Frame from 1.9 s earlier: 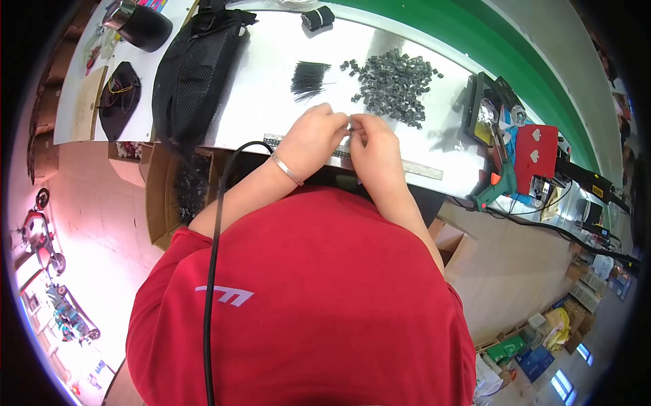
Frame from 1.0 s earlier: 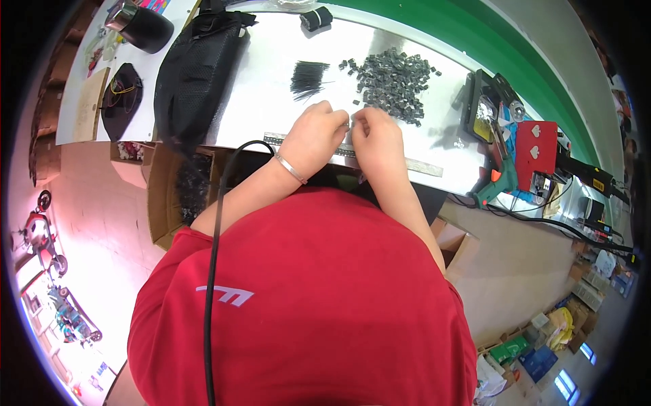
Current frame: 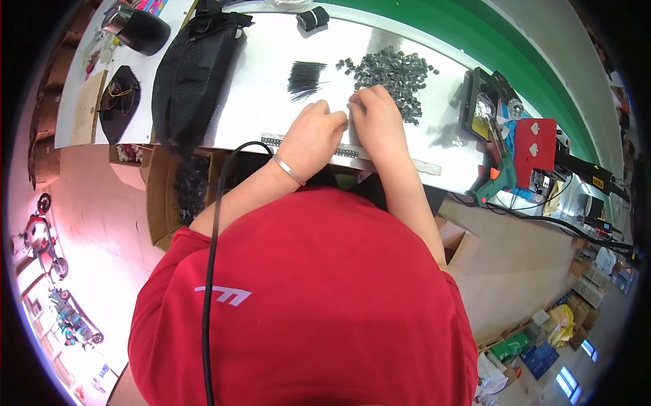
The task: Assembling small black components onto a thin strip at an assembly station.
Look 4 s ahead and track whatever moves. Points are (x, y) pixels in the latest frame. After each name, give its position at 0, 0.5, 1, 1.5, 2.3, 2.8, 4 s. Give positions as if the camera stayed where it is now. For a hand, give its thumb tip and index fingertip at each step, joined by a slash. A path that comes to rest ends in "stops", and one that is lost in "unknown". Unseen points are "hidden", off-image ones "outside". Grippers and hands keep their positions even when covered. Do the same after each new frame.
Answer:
row of small black components: (355, 128) (363, 131) (364, 132) (357, 131) (364, 151) stops
left hand: (340, 128)/(341, 124) (354, 134)/(357, 131) (355, 134)/(355, 132) (350, 134)/(351, 128) (360, 157)/(360, 150) (355, 159)/(358, 152) (353, 157)/(355, 155)
right hand: (354, 105)/(356, 98) (374, 134)/(369, 124) (370, 138)/(367, 128) (367, 136)/(367, 129) (378, 157)/(375, 151) (374, 160)/(372, 156) (374, 160)/(374, 159)

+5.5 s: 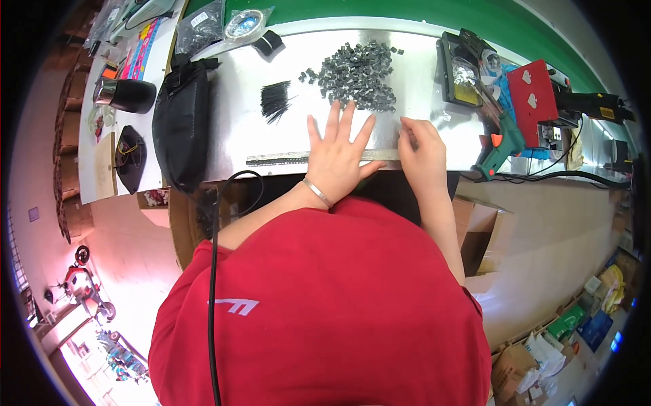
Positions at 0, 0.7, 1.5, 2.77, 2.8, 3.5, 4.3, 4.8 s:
left hand: (380, 162)/(373, 117) (353, 119)/(347, 109) (346, 133)/(343, 124) (346, 134)/(343, 130) stops
right hand: (405, 132)/(403, 120) (371, 127)/(372, 122) (357, 127)/(351, 118) (360, 121)/(355, 111) (362, 117)/(357, 107) (363, 130)/(363, 124) (363, 124)/(357, 119) (355, 124)/(354, 117)

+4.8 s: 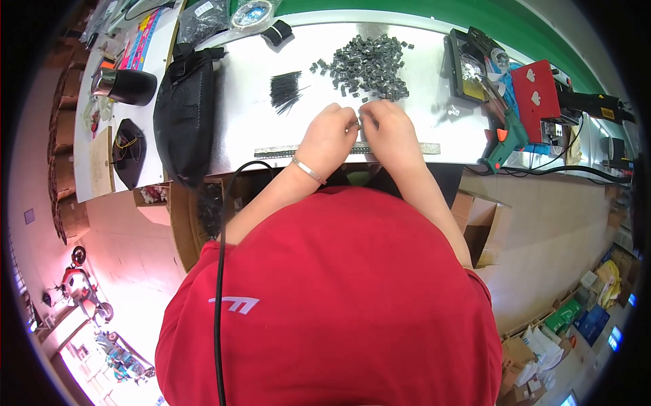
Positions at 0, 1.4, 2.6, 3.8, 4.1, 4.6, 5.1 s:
row of small black components: (355, 127) (359, 128) (358, 127) (366, 126) (366, 124) (363, 126) (369, 122)
left hand: (354, 127)/(351, 123) (358, 131)/(359, 124) stops
right hand: (366, 117)/(364, 110) (373, 131)/(366, 122) (368, 102)/(371, 97) (374, 121)/(373, 110) (376, 115)/(376, 106) (379, 111)/(379, 106) (379, 124)/(373, 118)

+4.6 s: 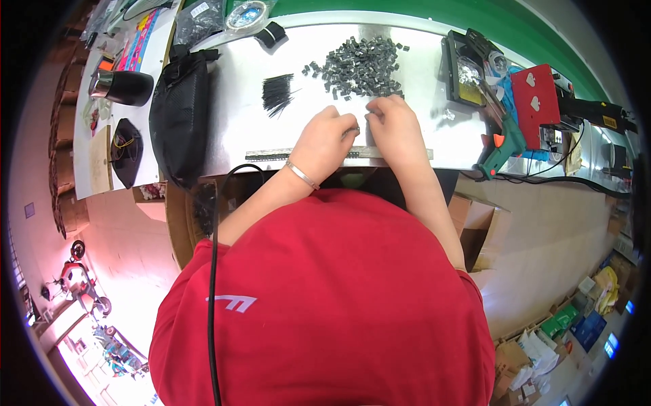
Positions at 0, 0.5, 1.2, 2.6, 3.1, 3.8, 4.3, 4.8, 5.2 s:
row of small black components: (355, 130) (361, 126) (362, 129) (368, 133) (369, 132) (371, 133) (376, 133) (378, 134) (369, 134)
left hand: (355, 133)/(353, 128) (355, 131)/(354, 127) (355, 132)/(357, 127) (366, 134)/(363, 132) (366, 135)/(364, 132) (369, 135)/(366, 132) (371, 138)/(369, 135) (371, 138)/(372, 132) (363, 138)/(361, 132)
right hand: (373, 115)/(373, 109) (372, 127)/(366, 121) (370, 132)/(367, 123) (385, 122)/(388, 117) (385, 129)/(386, 120) (385, 132)/(389, 124) (389, 137)/(383, 126) (387, 138)/(381, 127) (381, 136)/(378, 130)

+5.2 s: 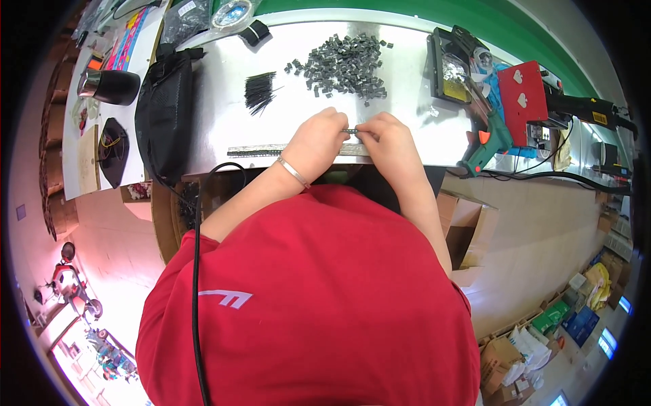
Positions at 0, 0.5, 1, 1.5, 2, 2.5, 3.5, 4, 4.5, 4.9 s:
row of small black components: (351, 131) (353, 133) (352, 149) (350, 150) (350, 151) (351, 151) hidden hidden hidden hidden
left hand: (345, 135)/(343, 129) (347, 136)/(343, 133) (348, 155)/(346, 149) (343, 157)/(343, 149) stops
right hand: (363, 133)/(361, 127) (364, 135)/(361, 129) (366, 151)/(363, 145) (363, 153)/(361, 148) (363, 154)/(361, 147) (364, 153)/(363, 151) (412, 150)/(418, 138) (396, 113)/(401, 94) (366, 115)/(361, 86) (374, 119)/(375, 112)

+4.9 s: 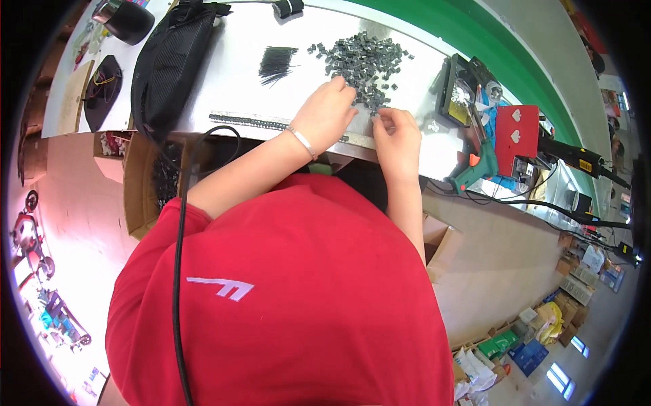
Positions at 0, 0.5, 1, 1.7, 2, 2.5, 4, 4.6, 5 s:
left hand: (353, 110)/(349, 102) (345, 111)/(350, 108) (350, 115)/(352, 106) (340, 115)/(347, 111) (348, 117)/(350, 113) (344, 118)/(348, 115) (347, 122)/(341, 119) (345, 122)/(341, 120) (340, 122)/(337, 119)
right hand: (378, 120)/(381, 114) (366, 119)/(371, 112) (366, 117)/(368, 114) (362, 118)/(364, 119) (359, 118)/(360, 119) (364, 114)/(364, 108) (364, 118)/(363, 104) (377, 121)/(374, 113) (354, 122)/(355, 119)

